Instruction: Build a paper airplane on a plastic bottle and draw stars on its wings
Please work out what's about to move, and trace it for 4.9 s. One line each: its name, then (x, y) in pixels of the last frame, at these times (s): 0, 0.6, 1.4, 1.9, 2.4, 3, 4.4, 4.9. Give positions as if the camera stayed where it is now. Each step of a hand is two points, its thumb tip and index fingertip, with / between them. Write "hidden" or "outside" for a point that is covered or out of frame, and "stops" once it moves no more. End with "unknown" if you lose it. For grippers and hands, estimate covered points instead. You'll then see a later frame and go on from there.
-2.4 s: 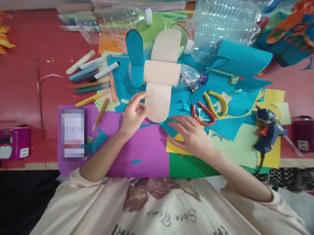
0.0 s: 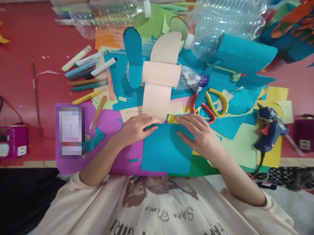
plastic bottle airplane with paper wings: (162, 74) (162, 74) (162, 74) (162, 74) (162, 74) (162, 74) (162, 74) (156, 60)
blue paper sheet: (167, 149) (167, 144) (167, 142) (168, 144) (168, 145) (168, 145) (169, 142) (170, 143)
left hand: (157, 126)/(162, 124) (165, 151)/(172, 138) (165, 145)/(169, 130) (167, 149)/(166, 131) (167, 149)/(167, 134) (167, 149)/(167, 135) (166, 145)/(167, 132) (165, 146)/(168, 132)
right hand: (179, 131)/(174, 122) (177, 129)/(165, 123) (168, 142)/(167, 124) (169, 145)/(168, 126) (169, 145)/(167, 129) (169, 145)/(167, 132) (178, 97)/(166, 89) (161, 63)/(156, 55)

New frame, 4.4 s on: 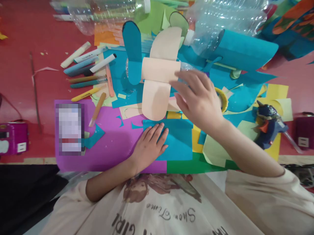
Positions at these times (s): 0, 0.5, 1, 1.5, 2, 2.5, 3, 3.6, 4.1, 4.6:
plastic bottle airplane with paper wings: (161, 70) (155, 57) stops
left hand: (165, 143)/(167, 130) (165, 143)/(167, 130) (166, 142)/(166, 131) (166, 142)/(165, 127) (164, 140)/(162, 128) (152, 138)/(152, 126) (150, 139)/(152, 125) (147, 138)/(151, 121) (145, 132)/(146, 118) (159, 130)/(159, 117)
right hand: (177, 94)/(165, 86) (161, 60)/(156, 52) (170, 134)/(161, 128) (174, 134)/(165, 127) (178, 132)/(171, 129) (192, 131)/(189, 128) (191, 132)/(189, 127) (189, 133)/(187, 127) (190, 133)/(188, 127) (190, 125)/(186, 124)

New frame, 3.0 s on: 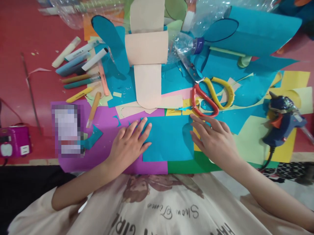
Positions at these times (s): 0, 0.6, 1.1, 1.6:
left hand: (148, 139)/(150, 124) (145, 137)/(149, 120) (142, 131)/(144, 117) (157, 129)/(157, 115)
right hand: (192, 130)/(190, 125) (190, 131)/(187, 125) (191, 131)/(189, 125) (190, 124)/(186, 122)

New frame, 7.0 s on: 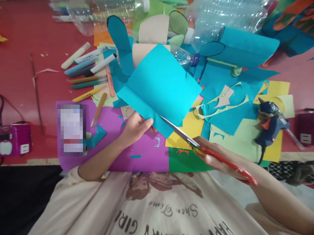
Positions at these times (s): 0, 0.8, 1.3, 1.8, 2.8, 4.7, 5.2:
blue paper sheet: (162, 88) (159, 90) (161, 92) (162, 91) (163, 92) (181, 118) (184, 120)
red and yellow scissors: hidden (197, 147) (195, 147) (193, 148) (191, 146) hidden (205, 139)
left hand: (159, 119)/(152, 122) (159, 120)/(152, 118) (162, 122)/(153, 120) (160, 123)/(151, 119) (160, 122)/(154, 117) (158, 125)/(162, 106) (159, 129)/(163, 110)

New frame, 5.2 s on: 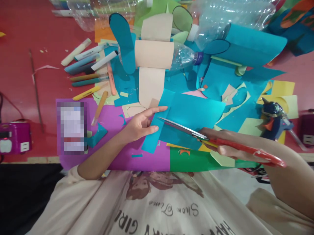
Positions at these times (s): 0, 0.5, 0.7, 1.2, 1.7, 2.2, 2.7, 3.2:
blue paper sheet: (186, 120) (185, 120) (184, 120) (184, 121) (183, 121) (182, 123) (182, 126) (179, 136)
red and yellow scissors: (207, 139) (206, 139) (206, 139) (206, 138) (206, 139) (207, 140) (203, 139) (216, 133)
left hand: (161, 129)/(165, 109) (161, 129)/(165, 109) (161, 128)/(167, 109) (162, 129)/(169, 109) (162, 130)/(169, 109) (162, 131)/(169, 110) (162, 134)/(171, 113) (154, 122)/(163, 106)
right hand: (211, 150)/(191, 139) (212, 149)/(195, 143) (213, 150)/(199, 145) (212, 148)/(199, 145) (213, 150)/(201, 147) (210, 153)/(193, 144) (209, 153)/(199, 147) (209, 139)/(206, 134)

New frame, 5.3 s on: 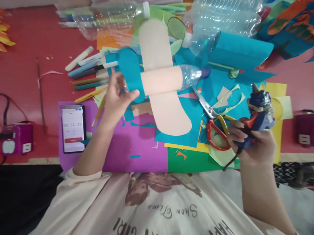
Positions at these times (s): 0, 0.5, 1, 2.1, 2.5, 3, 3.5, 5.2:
plastic bottle airplane with paper wings: hidden (168, 87) (168, 87) (168, 87) (168, 87) (168, 87) (168, 87) (157, 79)
blue hot glue gun: (256, 119) (212, 113) (195, 111) (215, 107) (200, 111) (201, 111) (206, 111) (264, 117)
right hand: (245, 133)/(243, 127) (196, 122)/(196, 126) (180, 119)/(186, 127) (199, 114)/(201, 121) (185, 120)/(190, 129) (186, 121)/(191, 128) (189, 119)/(194, 128) (258, 122)/(262, 130)

